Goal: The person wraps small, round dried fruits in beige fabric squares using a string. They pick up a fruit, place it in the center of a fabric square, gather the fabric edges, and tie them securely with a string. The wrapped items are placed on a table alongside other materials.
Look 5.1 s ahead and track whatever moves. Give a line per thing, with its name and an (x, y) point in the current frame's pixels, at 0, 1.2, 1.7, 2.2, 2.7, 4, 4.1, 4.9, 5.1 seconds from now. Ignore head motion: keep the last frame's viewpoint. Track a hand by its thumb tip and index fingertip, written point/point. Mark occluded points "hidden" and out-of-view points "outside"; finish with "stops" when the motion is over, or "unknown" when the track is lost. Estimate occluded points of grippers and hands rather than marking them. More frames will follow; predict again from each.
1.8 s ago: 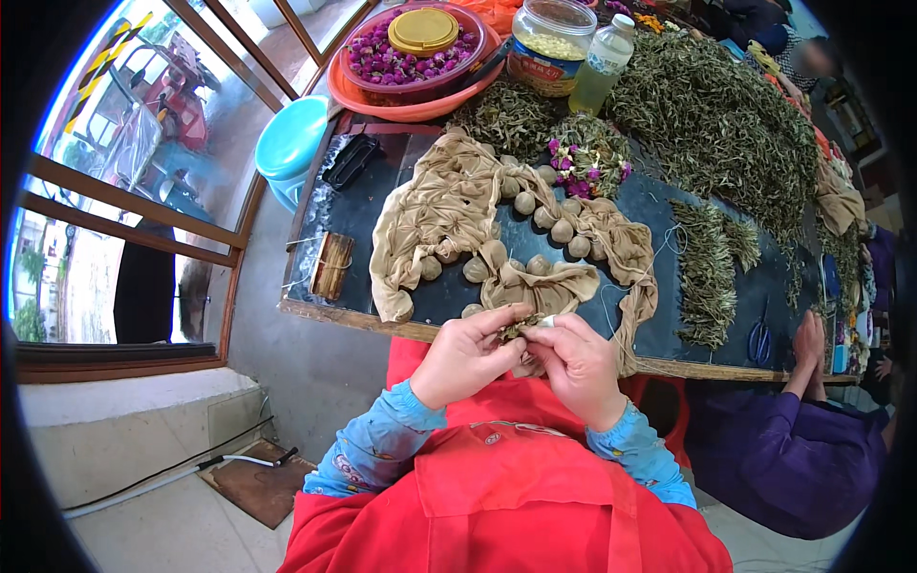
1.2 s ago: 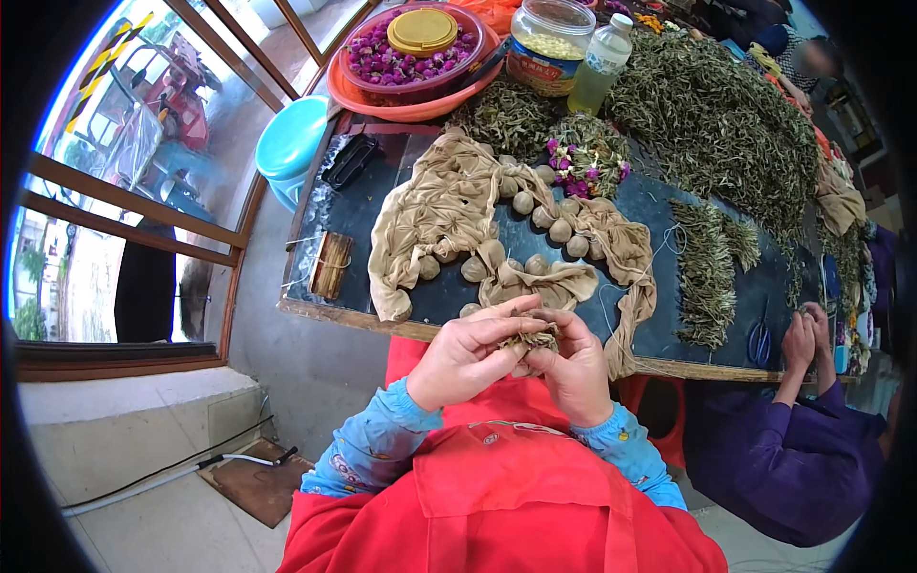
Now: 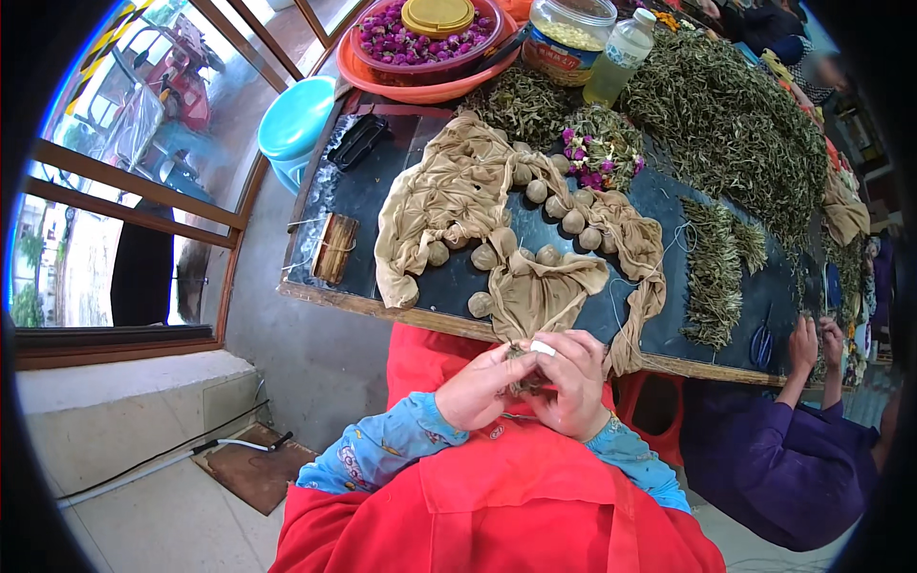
long beige cloth with tied balls: (470, 201) (455, 200) (448, 217) (456, 217) (464, 211) (464, 215) (466, 214) (461, 216) (459, 220)
left hand: (528, 376)/(543, 344) (510, 352)/(520, 341) (502, 228)/(536, 254) (480, 250)/(515, 254) (482, 266)/(519, 279) (504, 324)/(528, 301) (510, 323)/(530, 309) (517, 329)/(520, 296) (532, 366)/(535, 332)
right hand: (527, 378)/(535, 355) (530, 312)/(525, 283) (518, 301)/(510, 273) (497, 283)/(502, 254) (492, 326)/(495, 300) (524, 341)/(505, 350) (525, 335)/(505, 358) (528, 359)/(529, 306) (546, 363)/(541, 322)

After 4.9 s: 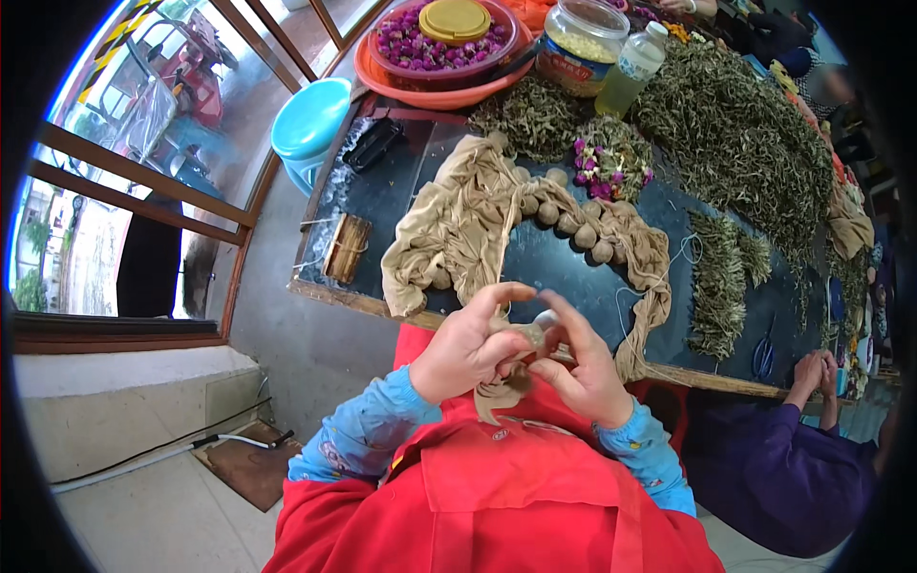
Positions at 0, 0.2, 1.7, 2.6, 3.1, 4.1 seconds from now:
long beige cloth with tied balls: (474, 222) (474, 225) (475, 228) (472, 239) (471, 244) (470, 267)
left hand: (525, 334)/(528, 302) (539, 371)/(543, 337) (513, 352)/(514, 347) (489, 345)/(485, 356) (493, 381)/(492, 397) (506, 364)/(515, 390)
right hand: (535, 364)/(537, 312) (552, 368)/(549, 328) (538, 350)/(543, 328) (509, 330)/(511, 314) (512, 362)/(506, 367) (514, 363)/(502, 380)

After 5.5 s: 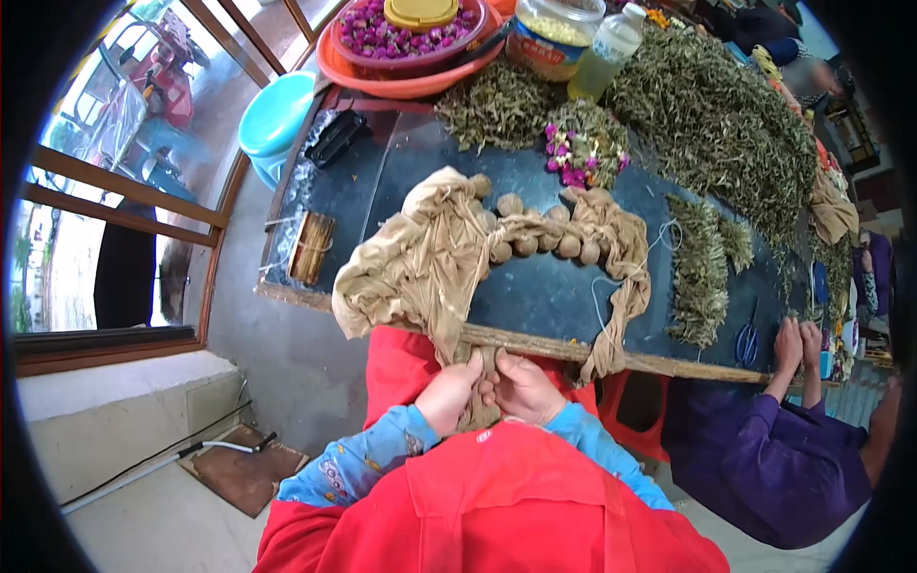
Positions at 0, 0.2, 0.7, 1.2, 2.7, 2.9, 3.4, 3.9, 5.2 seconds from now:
left hand: (477, 354)/(497, 380) (481, 361)/(495, 386) (486, 354)/(503, 378) (480, 352)/(504, 367) (483, 400)/(486, 399) (489, 412)/(492, 407) (482, 401)/(493, 400) (492, 416)/(490, 420) (487, 401)/(487, 399)
right hand: (501, 350)/(493, 375) (497, 356)/(486, 369) (505, 350)/(491, 372) (505, 351)/(484, 361) (496, 406)/(499, 370) (538, 395)/(504, 394) (533, 412)/(501, 398) (544, 416)/(503, 419) (538, 389)/(504, 383)

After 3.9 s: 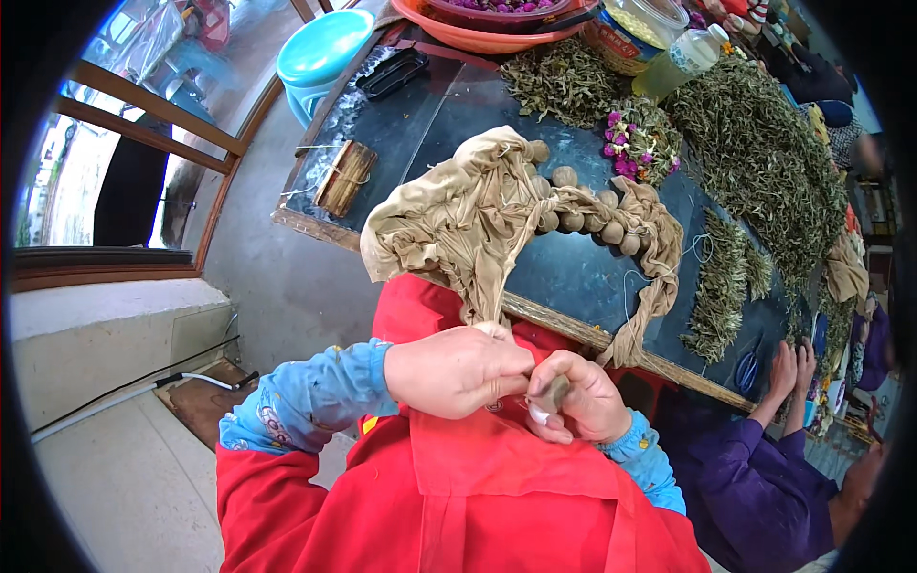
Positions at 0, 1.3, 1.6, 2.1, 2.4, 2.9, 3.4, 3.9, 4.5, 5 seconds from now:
long beige cloth with tied balls: (484, 218) (484, 214) (482, 217) (480, 219) (479, 213) (485, 214) (484, 190) (503, 154) (487, 155) (483, 162)
white string: (699, 248) (699, 248) (699, 248) (699, 248) (699, 248) (699, 248) (699, 248) (677, 247) (558, 270) (550, 278)
left hand: (519, 387)/(514, 390) (518, 370)/(517, 368) (507, 368)/(518, 356) (500, 384)/(505, 367) (514, 366)/(509, 361) (513, 337)/(504, 343) (534, 258)/(517, 258) (528, 225)/(531, 232) (527, 238)/(523, 238) (538, 274)/(532, 281)
right hand: (576, 394)/(532, 391) (577, 365)/(543, 353) (577, 351)/(538, 344) (570, 359)/(529, 343) (576, 349)/(536, 336) (575, 328)/(530, 322) (645, 263)/(641, 259) (686, 245)/(692, 250) (565, 286)/(572, 271) (561, 273)/(554, 267)

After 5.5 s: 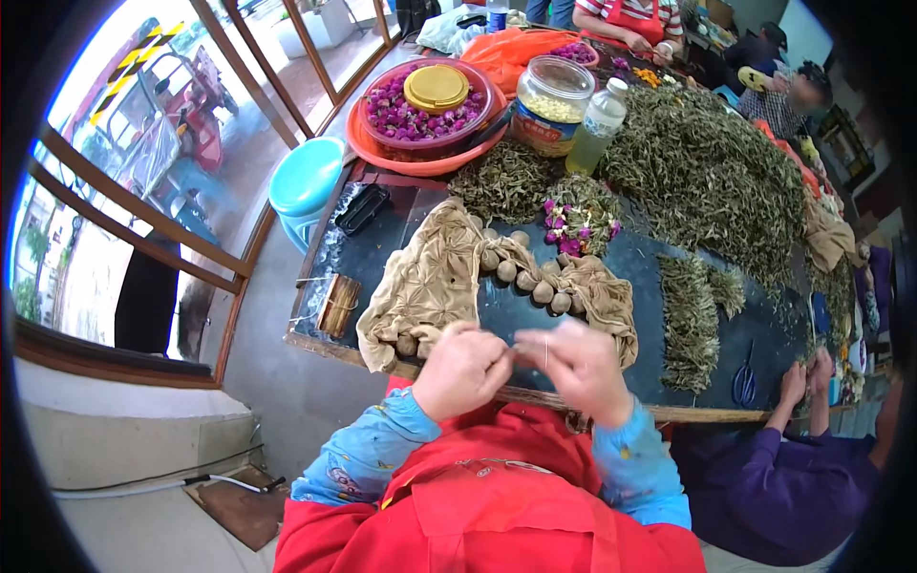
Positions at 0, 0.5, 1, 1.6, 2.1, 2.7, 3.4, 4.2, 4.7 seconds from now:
white string: (542, 351) (562, 343) (542, 363) (560, 378) (650, 309) (648, 327) stops
left hand: (506, 359)/(500, 361) (480, 336)/(491, 340) (514, 379)/(525, 371) (515, 389)/(529, 384) (500, 338)/(505, 330) (491, 311)/(492, 303) (502, 343)/(504, 328) (519, 321)/(509, 315) (546, 340)/(533, 319)
right hand: (531, 355)/(525, 337) (623, 326)/(621, 313) (600, 324)/(578, 336) (584, 370)/(573, 379) (663, 306)/(666, 286) (572, 354)/(582, 339) outside outside (522, 355)/(525, 338)

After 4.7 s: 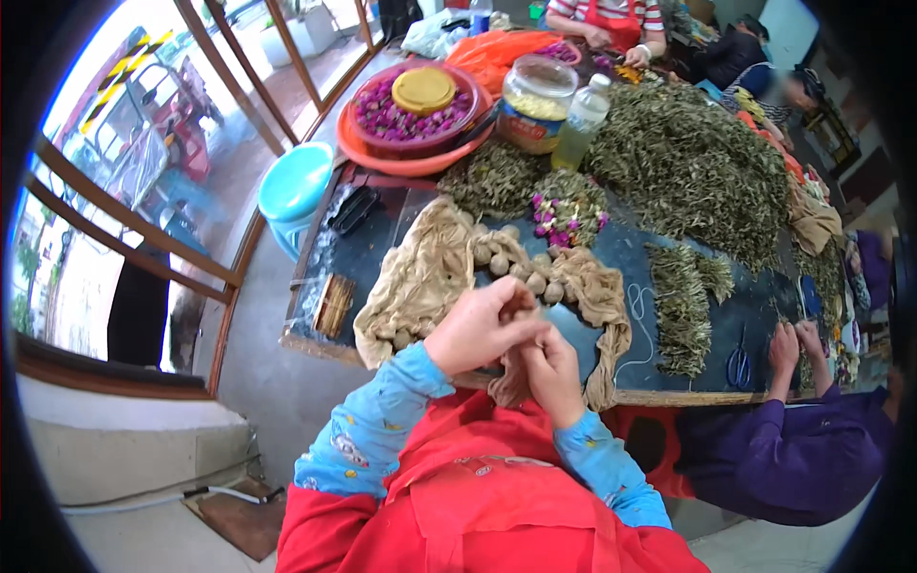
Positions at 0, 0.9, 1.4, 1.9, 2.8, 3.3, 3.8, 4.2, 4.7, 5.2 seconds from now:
long beige cloth with tied balls: (434, 269) (456, 280) (459, 286) (449, 298) (455, 314) (447, 290) stops
tea leaf bundle with purple, white and orange flowers: hidden hidden hidden hidden hidden hidden hidden (587, 229) (539, 385) (506, 367)
left hand: (539, 327)/(525, 308) (549, 315)/(539, 308) (480, 359)/(483, 340) (471, 367)/(466, 354) (390, 361)/(382, 359) (484, 360)/(476, 347) (489, 373)/(488, 353) (486, 367)/(488, 356) (523, 377)/(526, 344) (495, 366)/(499, 339)
right hand: (516, 345)/(518, 329) (542, 420)/(537, 422) (524, 344)/(532, 312) (495, 381)/(497, 347) (515, 379)/(517, 352) (516, 374)/(517, 349) (605, 224)/(606, 218) (595, 234)/(603, 220) (549, 359)/(526, 359) (514, 389)/(517, 347)

